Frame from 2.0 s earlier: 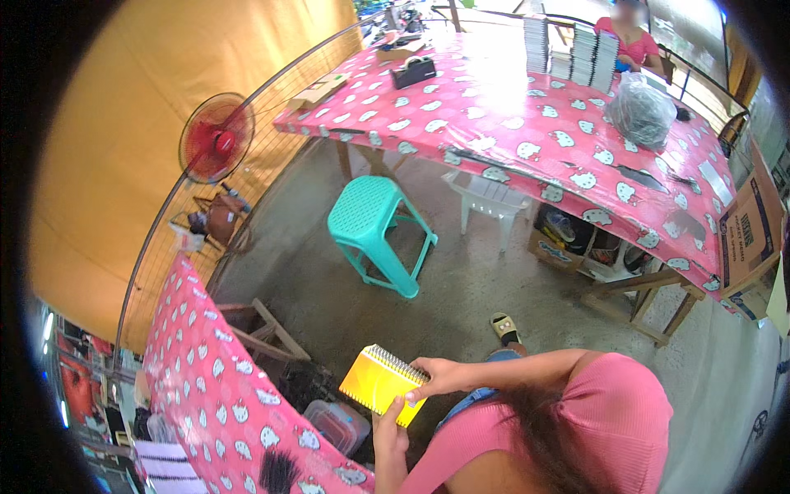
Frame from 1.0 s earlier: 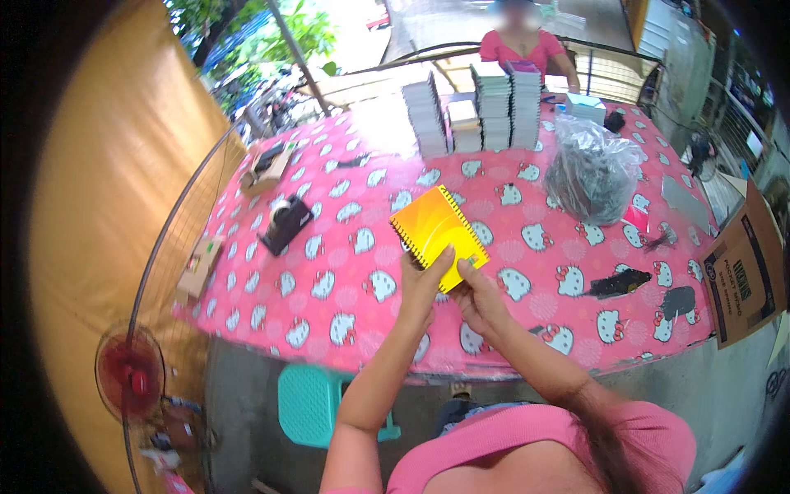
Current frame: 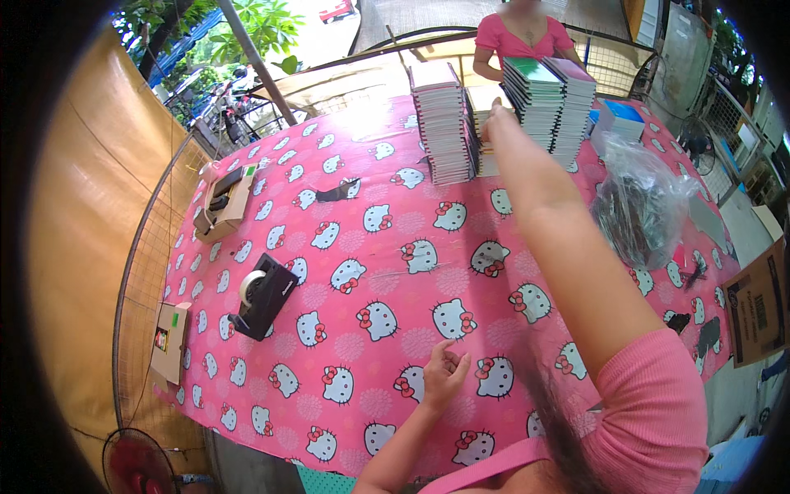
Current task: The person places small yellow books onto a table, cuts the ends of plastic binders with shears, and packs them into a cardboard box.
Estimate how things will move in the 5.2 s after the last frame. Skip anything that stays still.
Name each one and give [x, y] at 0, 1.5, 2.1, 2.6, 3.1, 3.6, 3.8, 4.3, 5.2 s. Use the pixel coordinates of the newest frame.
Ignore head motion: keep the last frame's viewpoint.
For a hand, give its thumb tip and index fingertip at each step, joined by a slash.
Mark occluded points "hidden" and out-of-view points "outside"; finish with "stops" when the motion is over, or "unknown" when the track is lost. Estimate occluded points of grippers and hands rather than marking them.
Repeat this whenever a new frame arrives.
left hand: [466, 355]/[452, 341] outside unknown

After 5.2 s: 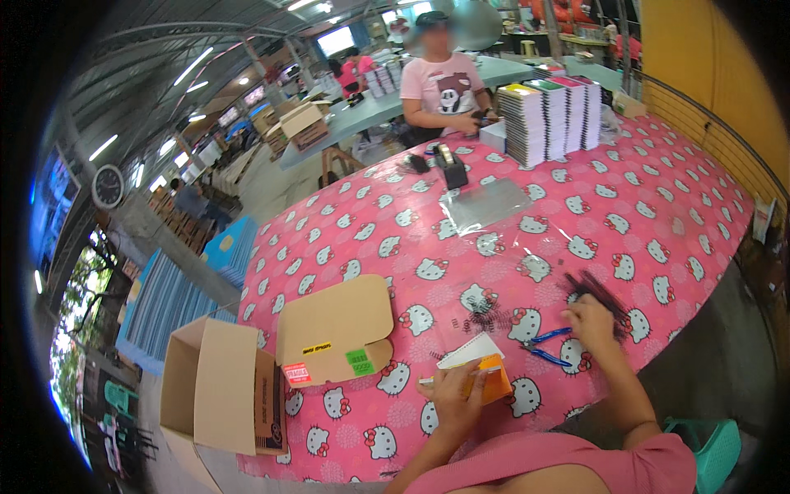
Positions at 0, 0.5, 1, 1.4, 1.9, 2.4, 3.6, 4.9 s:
black spiral binding coil: [583, 300] [521, 368] [520, 362] [515, 362] [517, 362] [514, 364] [503, 370] [487, 377]
right hand: [568, 314]/[569, 311] [505, 369]/[506, 362] [507, 366]/[507, 359] [505, 371]/[504, 360] [502, 370]/[504, 359] [505, 367]/[506, 361] [494, 371]/[497, 366] [493, 393]/[500, 379]

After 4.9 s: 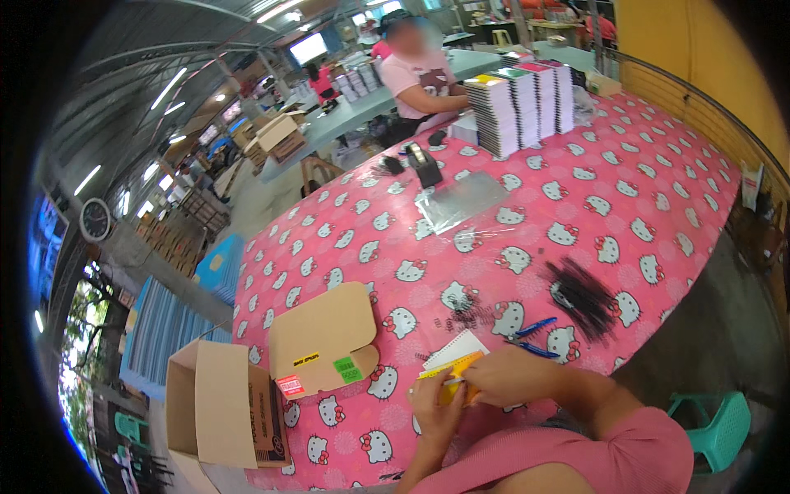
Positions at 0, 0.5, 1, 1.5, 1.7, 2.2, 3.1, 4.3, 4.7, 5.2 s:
small yellow notebook: [454, 384] [459, 383] [437, 387] [436, 389] [438, 388] [441, 380] [428, 358] [393, 347] [407, 343] [445, 367]
blue-handled cutters: [531, 338] [531, 338] [531, 338] [531, 338] [531, 338] [531, 338] [527, 315] [424, 375] [440, 387] [472, 342]
black spiral binding coil: [469, 377] [468, 381] [443, 383] [441, 387] [443, 386] [447, 375] [428, 353] [394, 342] [413, 337] [464, 361]
left hand: [464, 384]/[451, 371] [470, 387]/[452, 360] [432, 389]/[418, 379] [430, 396]/[425, 383] [431, 393]/[427, 381] [435, 386]/[429, 375] [406, 370]/[394, 366] [394, 371]/[384, 368] [406, 373]/[400, 369] [465, 393]/[456, 375]
right hand: [477, 393]/[484, 378] [484, 396]/[485, 387] [459, 398]/[463, 390] [453, 407]/[459, 392] [454, 404]/[457, 390] [447, 393]/[445, 365] [527, 328]/[533, 315] [436, 385]/[433, 355] [445, 372]/[439, 394] [457, 361]/[458, 345]

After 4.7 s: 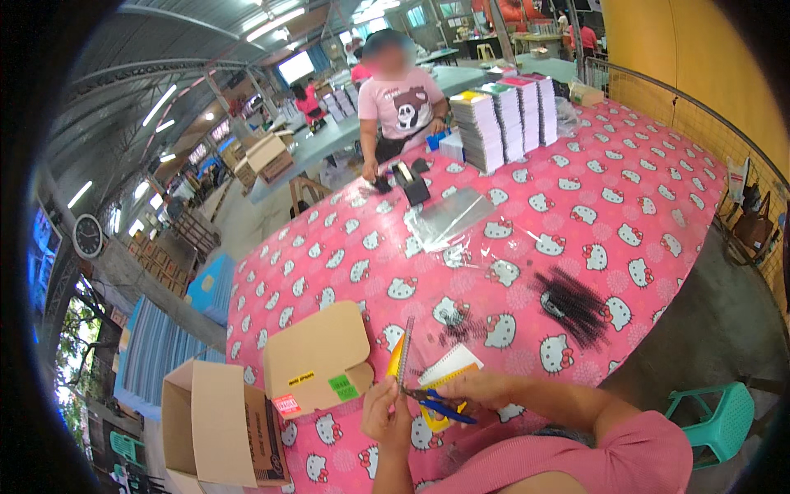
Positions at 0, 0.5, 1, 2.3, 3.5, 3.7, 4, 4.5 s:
small yellow notebook: [400, 361] [438, 382] [438, 417] [428, 425] [433, 423] [433, 413] [393, 413] [389, 437]
blue-handled cutters: [434, 401] [463, 358] [450, 384] [437, 367] [438, 368] [441, 371] [488, 342] [523, 370]
black spiral binding coil: [405, 354] [457, 382] [450, 419] [406, 434] [418, 430] [422, 421] [382, 417] [362, 458]
left hand: [400, 390]/[394, 387] [459, 406]/[449, 389] [417, 379]/[418, 357] [415, 386]/[417, 352] [421, 384]/[419, 356] [424, 384]/[417, 358] [356, 394]/[352, 374] [346, 410]/[351, 411]
right hand: [438, 387]/[434, 409] [449, 376]/[450, 361] [444, 404]/[441, 392] [455, 370]/[436, 343] [455, 371]/[447, 338] [458, 384]/[473, 364] [490, 353]/[496, 326] [517, 359]/[524, 329]

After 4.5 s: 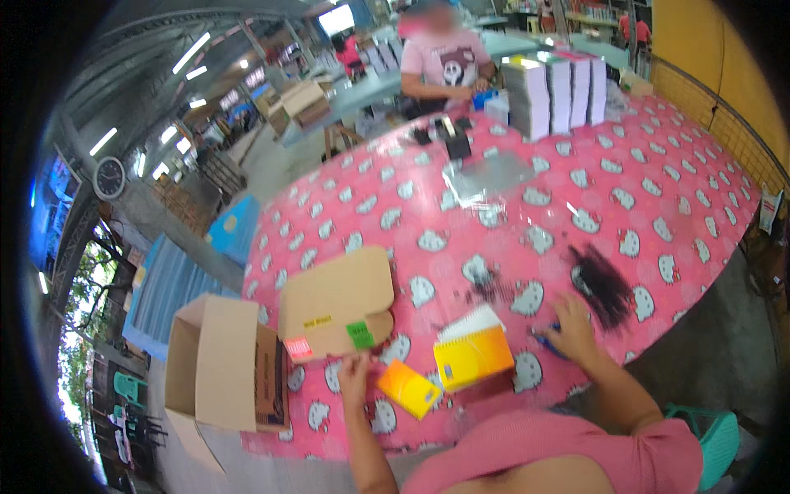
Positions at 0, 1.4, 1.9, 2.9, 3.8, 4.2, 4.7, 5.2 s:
small yellow notebook: [473, 356] [473, 356] [473, 356] [473, 356] [475, 336] [471, 334] [474, 344] [473, 344]
blue-handled cutters: [548, 338] [563, 331] stops
black spiral binding coil: hidden hidden hidden hidden [589, 275] [522, 325] [519, 337] [519, 333]
left hand: [363, 355]/[368, 356] [212, 425]/[165, 396] [285, 406]/[235, 373] [291, 414]/[243, 398] [481, 337]/[477, 329] [481, 340]/[476, 330] [490, 346]/[479, 340] [491, 347]/[480, 339]
right hand: [542, 329]/[553, 299] [497, 294]/[494, 259] [508, 290]/[507, 258] [465, 291]/[460, 278] [584, 290]/[586, 277] [509, 329]/[506, 321] [504, 343]/[503, 334] [504, 340]/[500, 328]

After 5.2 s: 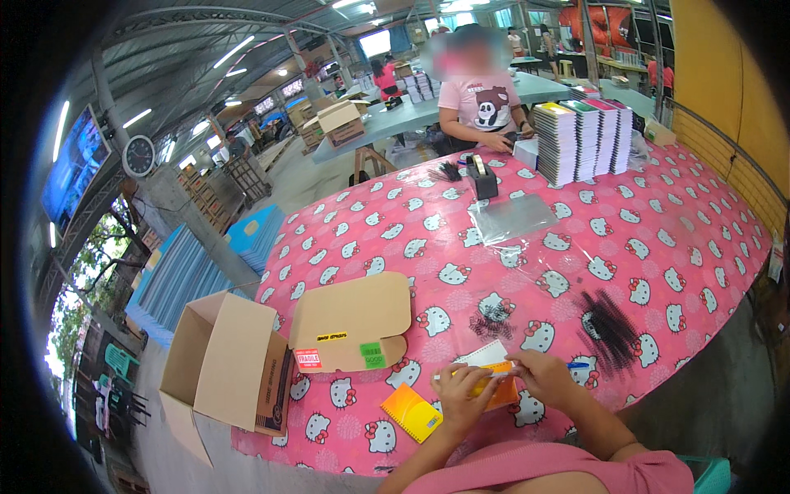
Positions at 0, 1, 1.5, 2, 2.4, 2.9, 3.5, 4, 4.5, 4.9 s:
small yellow notebook: [484, 375] [481, 381] [484, 377] [481, 380] [483, 376] [483, 381] [484, 385] [480, 380] [469, 375] [464, 381]
black spiral binding coil: [527, 369] [517, 374] [509, 373] [505, 375] [506, 372] [503, 377] [496, 383] [487, 378] [473, 372] [466, 376]
left hand: [499, 381]/[489, 372] [494, 383]/[488, 374] [493, 383]/[489, 373] [493, 383]/[481, 373] [493, 379]/[479, 370] [490, 386]/[482, 379] [490, 388]/[483, 375] [487, 383]/[479, 358] [464, 379]/[457, 365] [456, 384]/[453, 372]
right hand: [513, 374]/[510, 363] [504, 379]/[511, 374] [504, 376]/[507, 370] [500, 380]/[502, 370] [500, 374]/[502, 370] [495, 381]/[502, 374] [498, 393]/[508, 377] [492, 393]/[500, 386] [479, 392]/[488, 375] [472, 396]/[480, 383]

